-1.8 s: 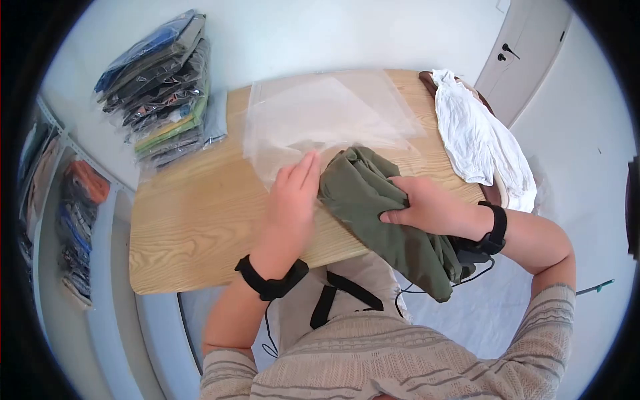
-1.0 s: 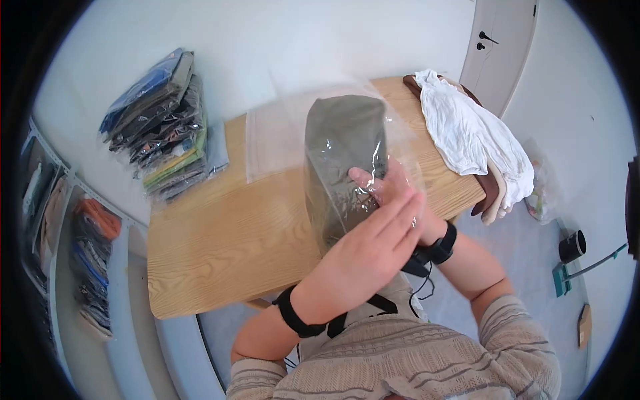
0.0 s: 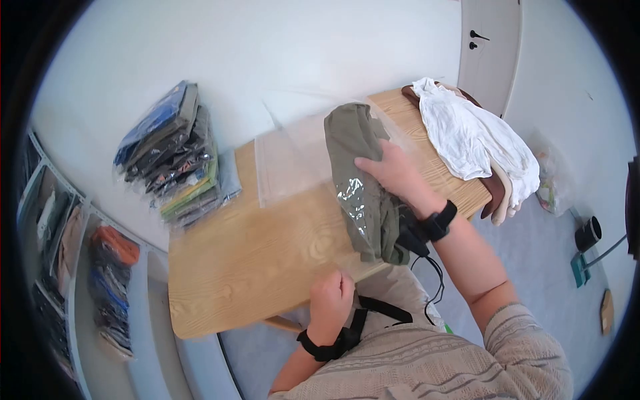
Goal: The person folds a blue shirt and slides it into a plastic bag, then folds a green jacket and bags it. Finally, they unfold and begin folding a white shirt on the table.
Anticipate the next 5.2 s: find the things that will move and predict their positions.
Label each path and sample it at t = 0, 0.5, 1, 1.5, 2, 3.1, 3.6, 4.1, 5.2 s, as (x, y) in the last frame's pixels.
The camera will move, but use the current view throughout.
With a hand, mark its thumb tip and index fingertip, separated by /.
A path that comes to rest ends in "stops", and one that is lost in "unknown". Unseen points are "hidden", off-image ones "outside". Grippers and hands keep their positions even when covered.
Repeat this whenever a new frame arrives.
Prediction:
olive green jacket: (365, 185) (336, 204) (331, 213) (332, 219) (323, 216) (316, 199) (319, 206) stops
clear plastic bag: (345, 185) (332, 207) (332, 218) (335, 225) (328, 222) (325, 215) (327, 223) (330, 224) (325, 211)
left hand: (344, 273)/(341, 280) (358, 291)/(359, 296) (356, 298)/(362, 302) (334, 301)/(331, 308) (337, 300)/(340, 305) (320, 300)/(325, 310) (265, 291)/(271, 292) (274, 283)/(264, 263) (278, 274)/(283, 274)
right hand: (358, 160)/(367, 148) (302, 195)/(315, 172) (319, 250)/(314, 220) (386, 237)/(386, 239) (349, 227)/(352, 232) (332, 212)/(325, 215) (417, 204)/(419, 216) (407, 226)/(401, 212) (402, 236)/(391, 225)

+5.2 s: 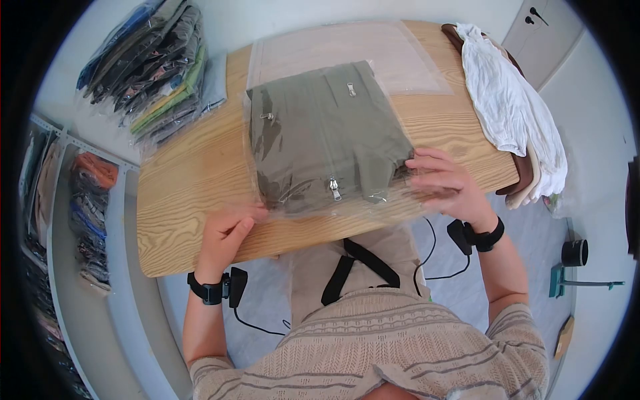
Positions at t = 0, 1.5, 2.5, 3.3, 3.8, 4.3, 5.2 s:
olive green jacket: (326, 138) (315, 130) (302, 125) (297, 124) (298, 116) (300, 119) (304, 119)
clear plastic bag: (328, 142) (317, 134) (304, 128) (298, 126) (300, 118) (302, 122) (306, 120)
left hand: (252, 217)/(259, 215) (247, 172)/(254, 189) (286, 162)/(280, 134) (287, 163)/(288, 134) (286, 149)/(282, 103) (290, 154)/(284, 105) (289, 155)/(291, 95)
right hand: (422, 198)/(411, 179) (392, 120)/(401, 144) (313, 170)/(300, 147) (336, 148)/(318, 136) (332, 132)/(313, 104) (336, 133)/(321, 109) (342, 135)/(308, 99)

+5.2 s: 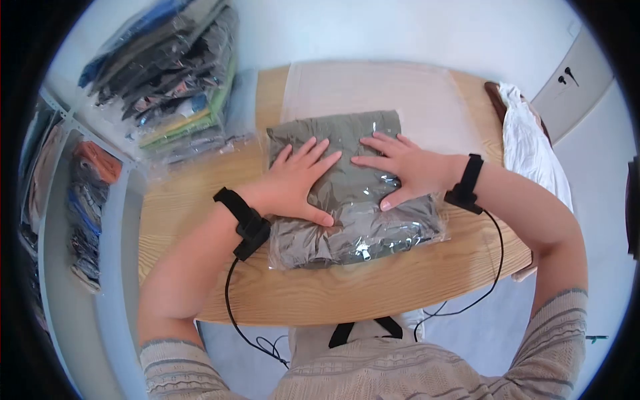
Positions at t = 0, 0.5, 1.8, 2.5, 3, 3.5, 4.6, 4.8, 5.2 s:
olive green jacket: (348, 188) (352, 189) (356, 193) (347, 202) (347, 138) outside (155, 10) stops
clear plastic bag: (350, 190) (354, 191) (358, 196) (349, 205) (348, 133) outside (155, 10) stops
left hand: (326, 226)/(336, 153) (325, 224)/(336, 153) (289, 265)/(291, 239) (325, 296)/(314, 250) (178, 179)/(149, 105) unknown
right hand: (385, 213)/(354, 162) (389, 199)/(361, 141) (437, 260)/(435, 220) (433, 222)/(429, 208) (500, 17)/(501, 52) unknown

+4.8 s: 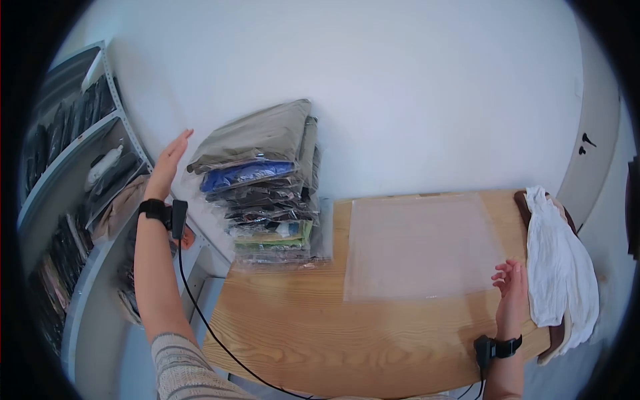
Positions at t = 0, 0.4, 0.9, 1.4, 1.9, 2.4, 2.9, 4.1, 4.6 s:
white shirt: (560, 265) (560, 265) (560, 265) (564, 294) (540, 336) (519, 297) (550, 297) (387, 399) (387, 393)
left hand: (185, 141)/(189, 133) (216, 186)/(215, 164) (382, 298)/(388, 290) (400, 316)/(409, 315) (414, 359)/(426, 341) (459, 354)/(467, 336) (493, 318)/(514, 297) (287, 352)/(286, 343) (323, 349)/(322, 336)
right hand: (519, 264)/(508, 261) (516, 264)/(508, 260) (533, 273)/(534, 269) (505, 329)/(516, 298) (456, 398)/(445, 394) (545, 258)/(562, 232) (622, 232)/(620, 230) (473, 385)/(474, 378) (475, 373)/(473, 366)

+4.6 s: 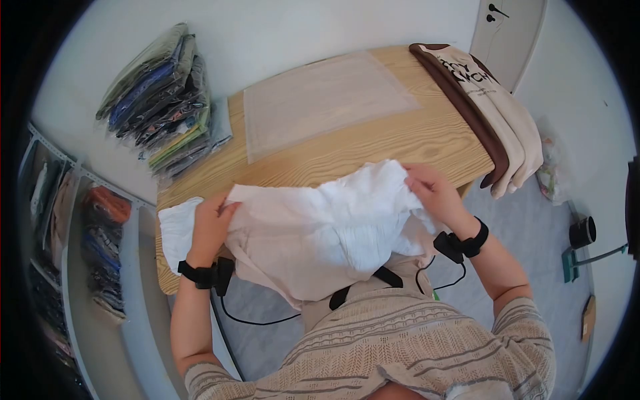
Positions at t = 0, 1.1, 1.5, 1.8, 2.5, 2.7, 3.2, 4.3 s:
white shirt: (315, 230) (314, 228) (306, 199) (335, 168) (318, 129) (317, 97) (353, 119) (368, 144)
left hand: (236, 207)/(232, 195) (183, 213)/(183, 201) (256, 97)/(264, 73) (285, 235)/(258, 207) (168, 167)/(165, 150) (139, 41)/(134, 31) (275, 28)/(273, 24) (287, 241)/(283, 213)
right hand: (405, 185)/(401, 180) (505, 235)/(501, 209) (261, 146)/(256, 112) (312, 60)/(315, 71) outside outside (417, 30)/(410, 38) (501, 167)/(505, 165)

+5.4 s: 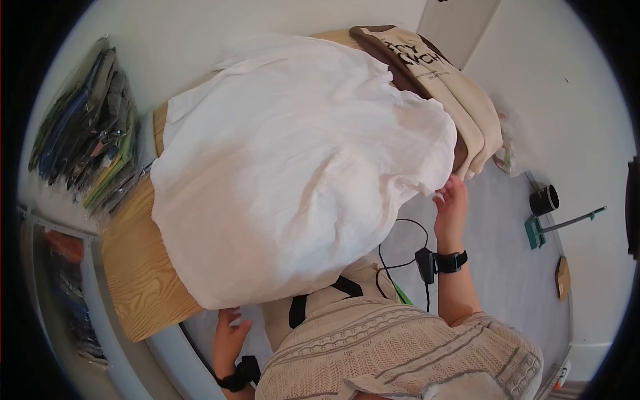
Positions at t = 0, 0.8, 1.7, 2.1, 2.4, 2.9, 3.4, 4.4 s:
white shirt: (295, 170) (303, 170) (283, 180) (289, 206) (291, 209) (292, 228) (290, 250) (283, 221)
left hand: (242, 315)/(239, 311) (163, 302)/(170, 281) (253, 333)/(242, 315) (245, 338)/(244, 322) (262, 357)/(258, 336) (242, 363)/(247, 346) (264, 367)/(254, 346) (236, 329)/(241, 309)
right hand: (449, 180)/(439, 177) (505, 168)/(514, 161) (446, 192)/(441, 178) (479, 171)/(464, 164) (469, 176)/(461, 171) (371, 265)/(366, 255) (402, 228)/(391, 226) (403, 216)/(394, 219)

